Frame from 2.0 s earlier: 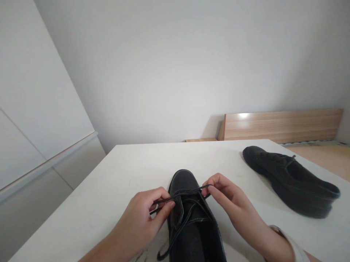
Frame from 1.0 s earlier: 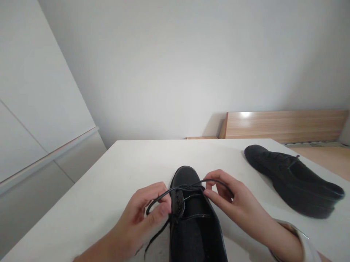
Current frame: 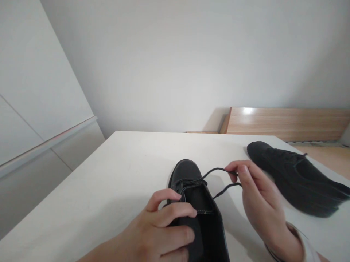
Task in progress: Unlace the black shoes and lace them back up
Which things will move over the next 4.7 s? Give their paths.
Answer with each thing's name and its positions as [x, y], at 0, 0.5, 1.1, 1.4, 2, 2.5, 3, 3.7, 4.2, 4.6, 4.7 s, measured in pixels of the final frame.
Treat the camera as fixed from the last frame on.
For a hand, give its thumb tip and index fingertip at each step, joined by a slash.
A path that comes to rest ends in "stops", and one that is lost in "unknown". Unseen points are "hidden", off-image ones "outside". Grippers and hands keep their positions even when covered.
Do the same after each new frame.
black shoelace: [197, 182] [200, 179] [197, 180] [197, 180] [197, 179] [194, 179] [195, 184] [190, 181] [189, 176] stops
left hand: [194, 254]/outside [200, 253]/outside [208, 259]/[203, 261] [209, 257]/outside outside [195, 246]/[209, 255] [175, 185]/[181, 183] [173, 179]/[176, 182] [170, 186]/[171, 179] [166, 182]/[162, 186] [157, 172]/[152, 175]
right hand: [237, 166]/[226, 171] [208, 180]/[202, 182] [207, 181]/[201, 182] [206, 181]/[201, 182] [207, 182]/[201, 183] [204, 180]/[202, 183] [264, 170]/[249, 175] [207, 178]/[206, 183] [213, 174]/[211, 174] [211, 176]/[214, 180] [224, 165]/[227, 170]

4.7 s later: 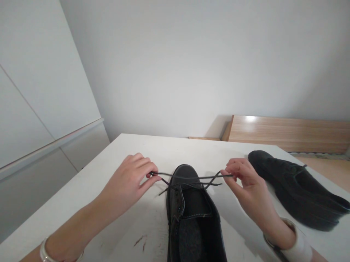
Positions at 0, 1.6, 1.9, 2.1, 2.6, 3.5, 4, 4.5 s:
black leather shoe: [193, 215] [193, 215] [193, 217] [195, 216] [198, 219] [193, 217] [195, 221] [189, 201]
black shoelace: [189, 178] outside outside stops
gray insole: [191, 238] hidden hidden hidden hidden [206, 249] [146, 232] [83, 215]
left hand: [161, 175]/[156, 178] [115, 143]/[116, 157] [134, 170]/[146, 161] [155, 178]/[164, 168] [178, 222]/[192, 199] [180, 222]/[191, 197] [179, 225]/[193, 200] unknown
right hand: [223, 171]/[226, 177] [152, 205]/[147, 206] outside [206, 261]/[197, 260] [208, 257]/[199, 255] [202, 240]/[193, 249] unknown

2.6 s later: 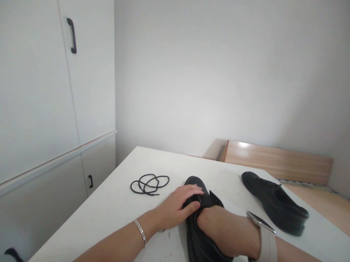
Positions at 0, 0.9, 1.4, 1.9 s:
black leather shoe: [206, 218] [203, 215] [205, 218] [203, 199]
gray insole: hidden [217, 224] [183, 208] [149, 193]
right hand: [217, 234]/[210, 237] [215, 218]/[209, 223] unknown

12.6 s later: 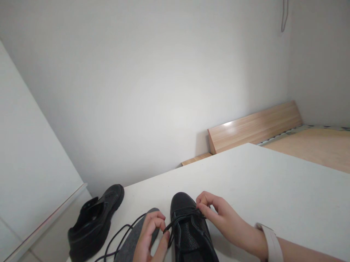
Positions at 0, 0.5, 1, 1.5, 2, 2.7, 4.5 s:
right hand: [196, 202]/[203, 213] [196, 206]/[201, 198] [199, 204]/[200, 206] [210, 180]/[213, 194] [204, 188]/[202, 202] [193, 210]/[194, 213] [213, 180]/[203, 188]

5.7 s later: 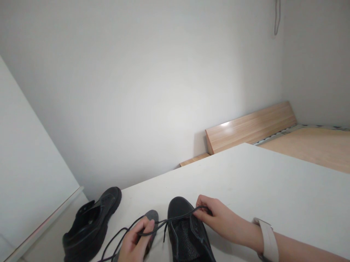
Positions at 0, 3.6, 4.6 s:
black leather shoe: [188, 232] [170, 236] [137, 259]
black shoelace: [178, 217] outside outside
left hand: [155, 220]/[150, 239] outside/[120, 230] outside/[143, 249]
right hand: [196, 212]/[199, 216] outside outside

